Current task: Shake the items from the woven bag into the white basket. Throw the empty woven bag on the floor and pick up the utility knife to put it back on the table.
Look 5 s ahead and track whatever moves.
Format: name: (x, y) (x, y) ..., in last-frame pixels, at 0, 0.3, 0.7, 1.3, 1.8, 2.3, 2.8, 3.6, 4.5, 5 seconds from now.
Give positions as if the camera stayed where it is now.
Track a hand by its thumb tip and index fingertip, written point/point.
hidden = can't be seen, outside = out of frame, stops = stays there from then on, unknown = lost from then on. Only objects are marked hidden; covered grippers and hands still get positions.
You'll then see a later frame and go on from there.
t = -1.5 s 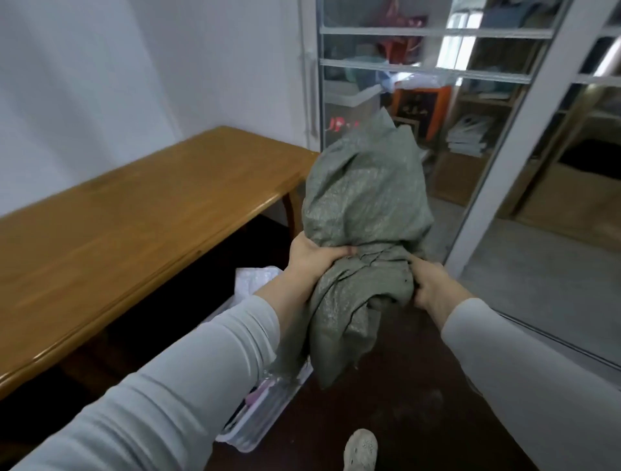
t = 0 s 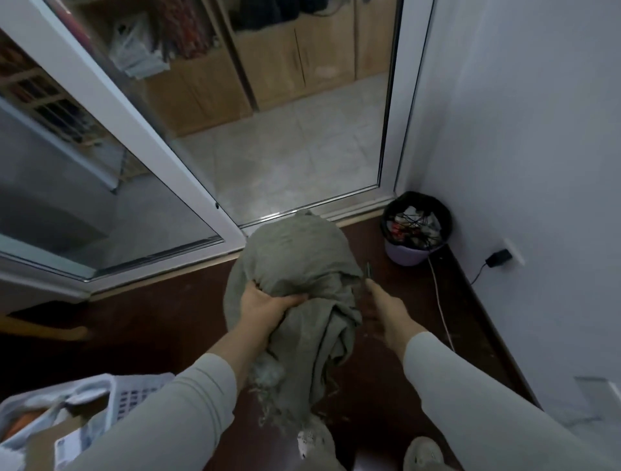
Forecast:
green woven bag: (294, 301) (306, 289) (324, 299) (329, 305) (333, 310) (390, 329) (390, 322) (370, 308) hidden hidden
green and black utility knife: (368, 272) (368, 272) (368, 272) (368, 272) (384, 283) (411, 272) (407, 268) (328, 260) outside outside
left hand: (311, 293)/(272, 275) (320, 287)/(280, 265) (335, 292)/(302, 273) (338, 294)/(311, 274) (341, 303)/(317, 281) (381, 330)/(389, 304) (374, 312)/(379, 304) (295, 279)/(296, 276) outside outside
right hand: (356, 276)/(360, 300) (372, 295)/(369, 296) (373, 294)/(369, 293) (364, 292)/(362, 282) (381, 296)/(391, 286) (402, 286)/(403, 278) (407, 281)/(414, 278) (325, 260)/(328, 261) outside outside

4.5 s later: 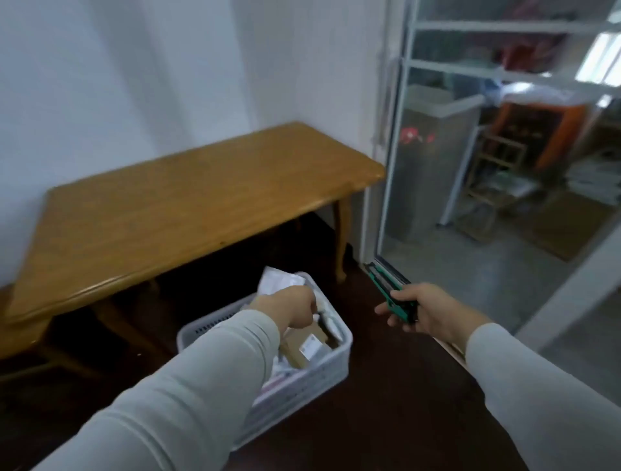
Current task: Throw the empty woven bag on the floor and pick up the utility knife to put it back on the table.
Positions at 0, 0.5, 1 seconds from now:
green and black utility knife: (390, 292) (267, 201) (210, 214)
left hand: (305, 314)/(311, 313) (195, 242)/(207, 244) (143, 239)/(154, 240)
right hand: (391, 296)/(384, 298) (271, 223)/(269, 221) (219, 227)/(227, 224)

